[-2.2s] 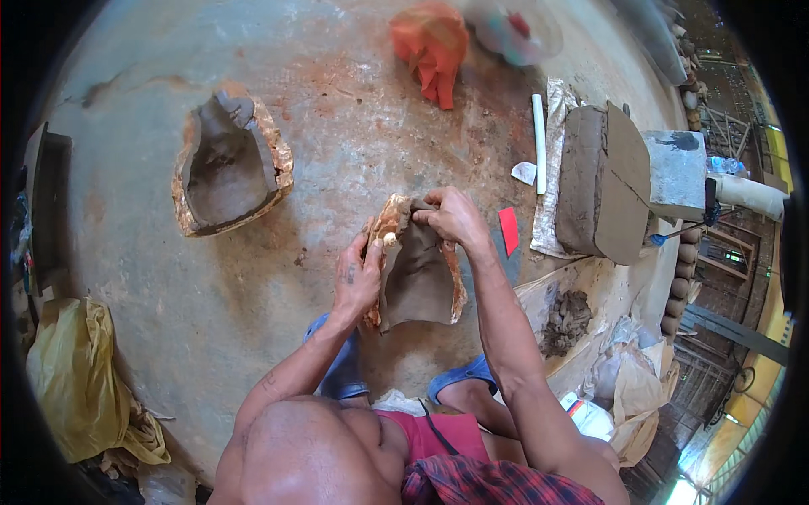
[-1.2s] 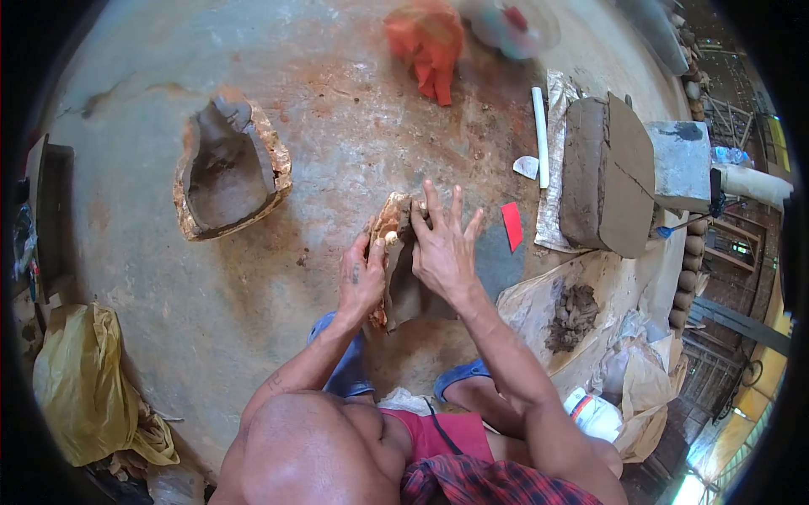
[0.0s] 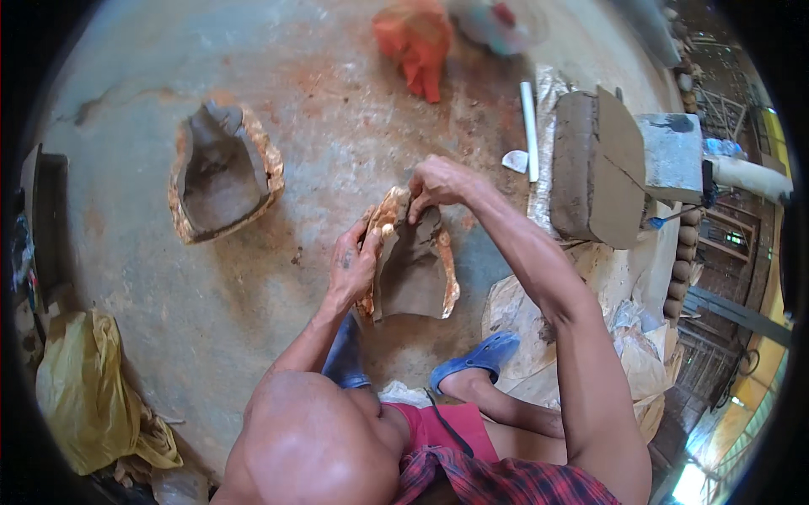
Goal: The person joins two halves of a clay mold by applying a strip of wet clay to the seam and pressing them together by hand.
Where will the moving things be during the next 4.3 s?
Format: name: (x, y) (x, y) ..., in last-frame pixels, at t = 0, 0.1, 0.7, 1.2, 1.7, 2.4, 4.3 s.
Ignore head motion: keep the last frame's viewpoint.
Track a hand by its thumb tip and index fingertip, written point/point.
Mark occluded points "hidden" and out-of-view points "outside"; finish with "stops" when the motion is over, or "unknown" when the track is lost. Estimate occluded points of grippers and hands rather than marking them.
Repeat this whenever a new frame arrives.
flat red plastic scraper: hidden hidden hidden hidden (499, 213) (488, 202) (425, 216)
left hand: (379, 229)/(382, 224) (376, 224)/(380, 218) (383, 225)/(385, 219) (384, 222)/(380, 204) (401, 224)/(381, 186) (421, 244)/(405, 170) (403, 228)/(396, 190)
right hand: (412, 223)/(424, 201) (414, 222)/(425, 198) (414, 221)/(430, 202) (423, 225)/(439, 204) (496, 228)/(509, 212) (486, 210)/(485, 197) (437, 212)/(431, 200)

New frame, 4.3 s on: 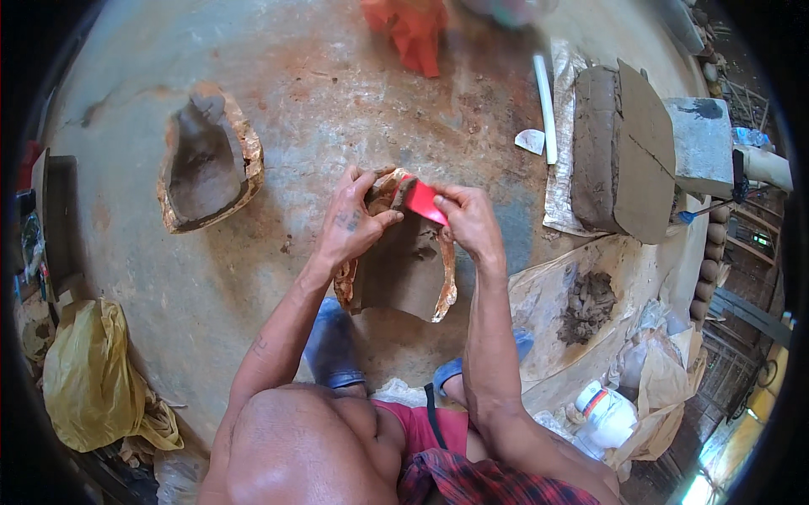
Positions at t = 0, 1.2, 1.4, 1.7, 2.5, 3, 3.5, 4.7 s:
clay-lined plaster mold half: (398, 255) (386, 300) stops
flat red plastic scraper: (426, 202) (495, 180) stops
rolled strip of wet clay: (402, 193) hidden hidden hidden (338, 291) (321, 261) (337, 235) (405, 174)
left hand: (397, 215)/(388, 173) (341, 151)/(409, 126) (363, 161)/(413, 126) (327, 240)/(381, 111) (234, 290)/(321, 97) (235, 200)/(345, 106) (251, 192)/(324, 135) (378, 237)/(358, 169)
right hand: (438, 197)/(433, 184) (409, 205)/(433, 109) (413, 234)/(427, 119) (463, 273)/(453, 94) (400, 369)/(413, 73) (397, 269)/(429, 75) (530, 316)/(540, 134) (409, 176)/(412, 135)

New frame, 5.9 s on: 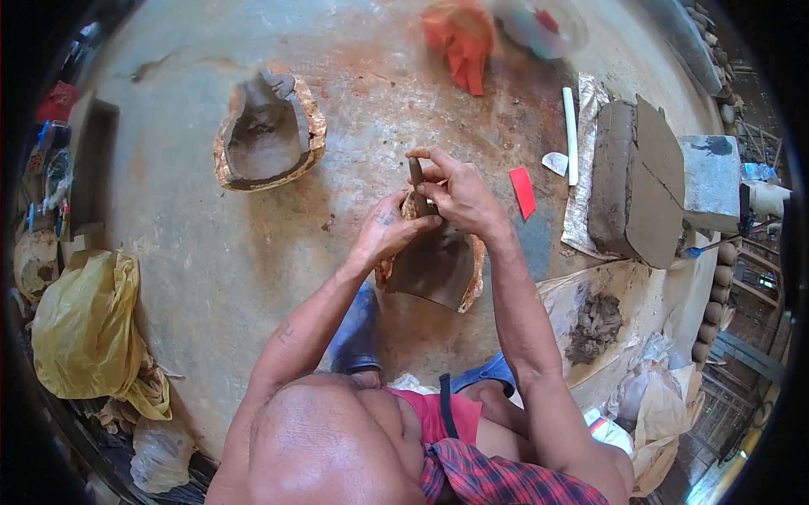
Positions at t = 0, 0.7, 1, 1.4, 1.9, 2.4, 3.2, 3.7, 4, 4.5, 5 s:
clay-lined plaster mold half: (432, 255) (431, 247) (433, 246) (432, 247) (430, 249) (433, 244) (433, 243) (437, 256) (431, 266) (416, 266) (397, 238)
rolled strip of wet clay: (417, 184) (442, 190) (432, 197) (441, 198) (494, 196) (544, 196) hidden hidden hidden hidden hidden
left hand: (437, 225)/(424, 202) (428, 209)/(427, 208) (426, 203)/(425, 210) (430, 193)/(423, 207) (440, 195)/(424, 203) (446, 199)/(425, 206) (439, 188)/(422, 199) (384, 217)/(385, 212) (374, 248)/(370, 239) (352, 231)/(340, 222) (217, 127)/(237, 132)
right hand: (425, 188)/(413, 158) (450, 194)/(452, 180) (446, 200)/(443, 189) (442, 204)/(447, 204) (444, 204)/(447, 194) (547, 200)/(551, 198) (538, 215)/(553, 201) (484, 197)/(487, 211) (497, 272)/(493, 286) (488, 274)/(492, 305) (452, 178)/(478, 232)

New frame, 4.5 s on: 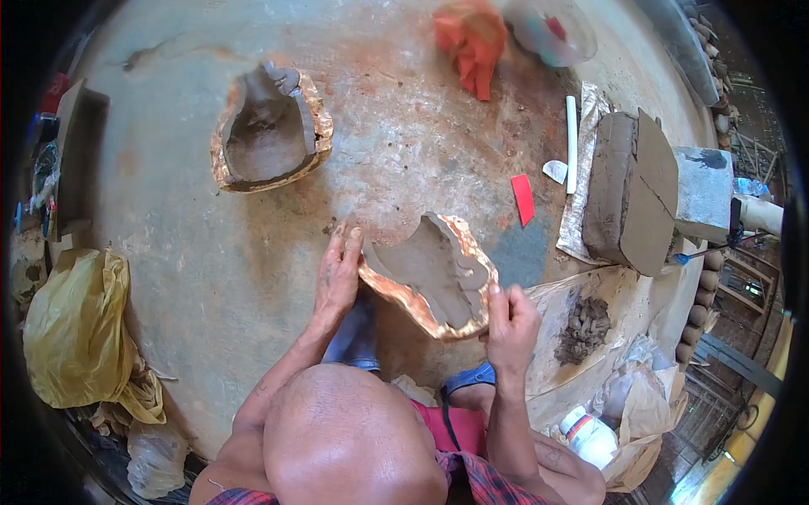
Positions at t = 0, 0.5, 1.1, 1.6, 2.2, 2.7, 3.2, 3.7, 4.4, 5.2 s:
clay-lined plaster mold half: (427, 275) (409, 247) (409, 247) (409, 247) (416, 263) (414, 259) (418, 254) (410, 226) (413, 153) (407, 149)
clay-lined plaster mold half: (271, 130) (272, 123) (369, 118) (396, 184) (404, 199) (406, 201) (408, 198) (410, 141) (400, 212) (398, 213)
left hand: (359, 234)/(344, 223) (220, 119)/(240, 125) (320, 144)/(313, 129) (329, 215)/(346, 163) (357, 260)/(353, 179) (390, 289)/(350, 185) (397, 288)/(353, 186) (395, 213)/(371, 165) (422, 108)/(417, 123) (408, 97)/(411, 114)
right hand: (496, 285)/(497, 314) (470, 191)/(489, 244) (446, 100)/(421, 125) (456, 171)/(428, 158) (460, 191)/(433, 172) (501, 196)/(428, 166) (495, 194)/(427, 170) (518, 178)/(439, 172) (469, 75)/(443, 113) (475, 28)/(469, 59)

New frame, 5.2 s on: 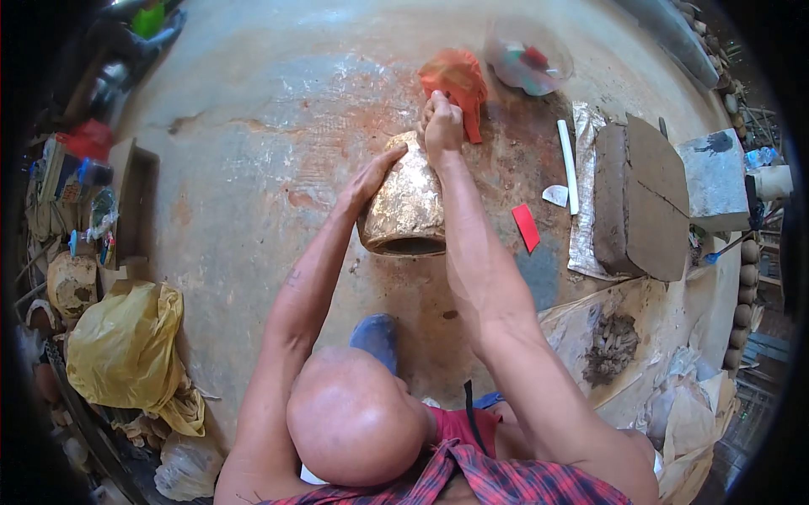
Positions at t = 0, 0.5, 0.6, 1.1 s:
left hand: (402, 151)/(410, 165) (404, 147)/(390, 153) (386, 150)/(362, 150) (353, 174)/(331, 141)
right hand: (440, 82)/(439, 111) (426, 97)/(425, 129) (441, 86)/(427, 122) (516, 153)/(513, 173)

